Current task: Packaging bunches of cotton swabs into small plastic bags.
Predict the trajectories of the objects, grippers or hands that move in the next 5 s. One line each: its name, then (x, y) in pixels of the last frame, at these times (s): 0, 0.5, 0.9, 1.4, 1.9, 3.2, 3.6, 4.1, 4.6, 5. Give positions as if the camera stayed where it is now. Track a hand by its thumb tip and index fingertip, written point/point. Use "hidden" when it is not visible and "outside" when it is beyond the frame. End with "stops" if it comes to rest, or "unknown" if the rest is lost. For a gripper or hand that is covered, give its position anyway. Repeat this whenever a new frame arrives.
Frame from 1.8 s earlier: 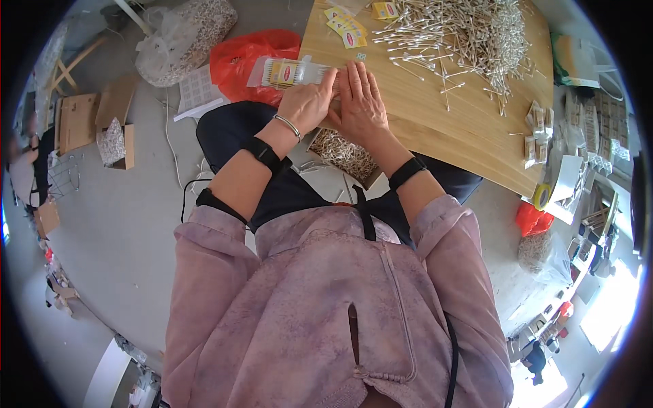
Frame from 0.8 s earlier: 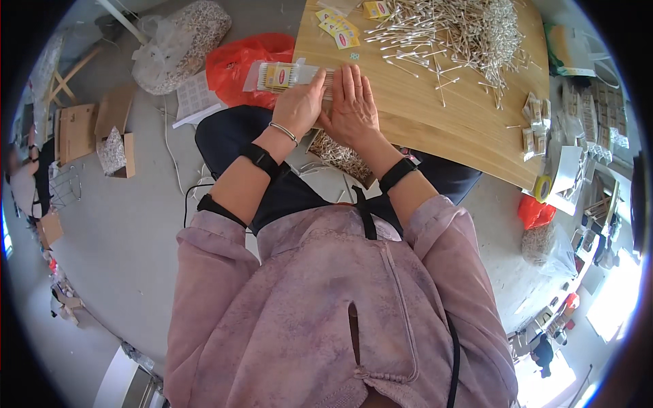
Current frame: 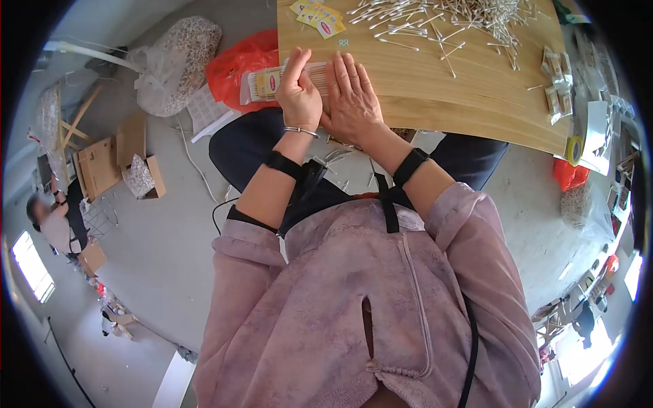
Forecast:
small clear plastic bag with yellow label: (267, 84) (266, 85) (266, 86) (266, 85) (266, 85) (277, 83) stops
bunch of cotton swabs: (321, 79) (319, 80) (317, 81) (317, 81) (316, 79) hidden (301, 81) (297, 80) stops
left hand: (301, 73)/(305, 51) (300, 69)/(299, 50) (293, 67)/(296, 46) (291, 66)/(302, 45) (300, 74)/(308, 52) (258, 70)/(260, 58) (263, 71)/(270, 62) (260, 70)/(267, 60) (262, 70)/(272, 60) (264, 72)/(274, 63)

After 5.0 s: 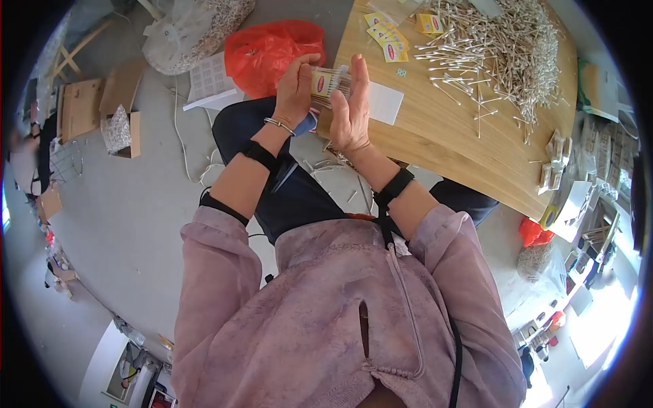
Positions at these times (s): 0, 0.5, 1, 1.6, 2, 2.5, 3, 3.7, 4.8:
small clear plastic bag with yellow label: (321, 84) (327, 82) (324, 81) (318, 78) (308, 78) stops
left hand: (307, 63)/(318, 58) (309, 63)/(319, 59) (307, 60)/(310, 54) (306, 63)/(315, 66) (315, 68)/(322, 69) (318, 71)/(324, 72) (314, 77)/(325, 81) (308, 74)/(317, 75) (315, 72)/(320, 72)
right hand: (334, 94)/(361, 59) (331, 87)/(358, 55) (317, 85)/(347, 48) (326, 83)/(345, 48) (322, 76)/(324, 54) (318, 71)/(326, 50) stops

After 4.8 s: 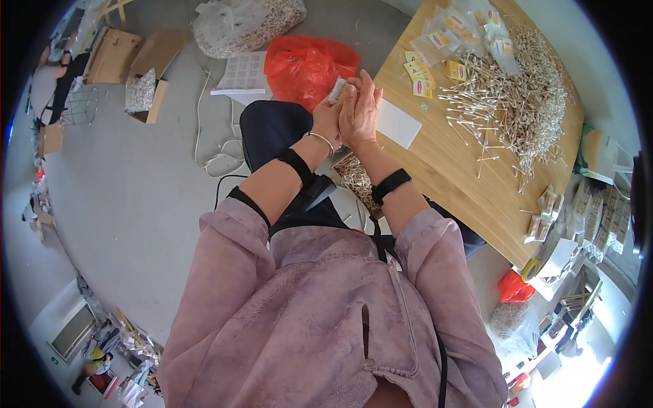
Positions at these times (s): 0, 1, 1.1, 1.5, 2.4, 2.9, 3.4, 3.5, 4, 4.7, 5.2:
small clear plastic bag with yellow label: (340, 92) (341, 91) (340, 90) (341, 92) (348, 93) (350, 97) (353, 96) (356, 96) (346, 98) (336, 96) (326, 80)
left hand: (345, 89)/(348, 90) (340, 99)/(345, 102) (342, 102)/(346, 105) (341, 102)/(341, 99) (351, 88)/(346, 93) (349, 85)/(349, 95) (351, 82)/(342, 89) (351, 82)/(341, 88) (342, 80)/(335, 86) (333, 79)/(330, 84) (320, 63)/(319, 75)
right hand: (349, 87)/(362, 73) (349, 86)/(361, 71) (349, 87)/(361, 71) (352, 92)/(361, 72) (349, 90)/(364, 73) (349, 97)/(368, 74) (354, 99)/(372, 74) (356, 101)/(374, 74) (348, 100)/(371, 71) (346, 82)/(368, 61) (336, 69)/(354, 41)

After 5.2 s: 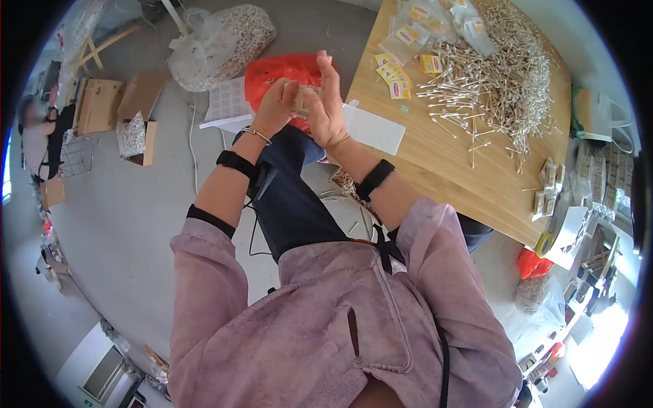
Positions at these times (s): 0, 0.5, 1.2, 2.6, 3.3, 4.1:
small clear plastic bag with yellow label: (303, 101) (372, 111) (395, 150) (384, 166) (387, 126) (398, 151)
left hand: (295, 84)/(297, 95) (357, 83)/(352, 90) (391, 115)/(385, 123) (387, 139)/(383, 144) (363, 98)/(377, 113) (382, 118)/(392, 122)
right hand: (308, 91)/(322, 58) (418, 91)/(383, 56) (431, 135)/(412, 128) (418, 171)/(417, 171) (447, 145)/(440, 130) (428, 149)/(424, 138)

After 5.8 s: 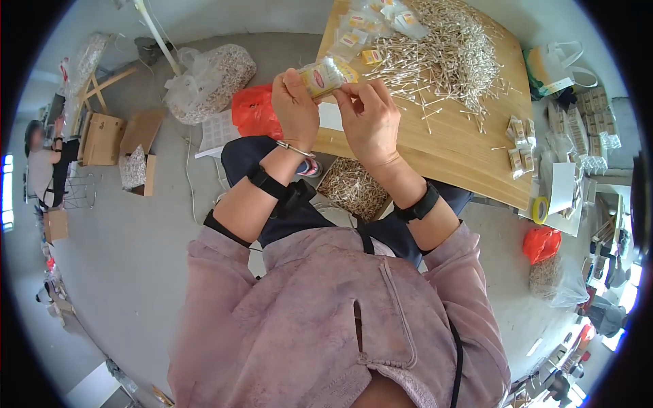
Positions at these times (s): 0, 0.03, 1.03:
right hand: (338, 96)/(345, 94) (338, 96)/(345, 94) (343, 93)/(360, 81)

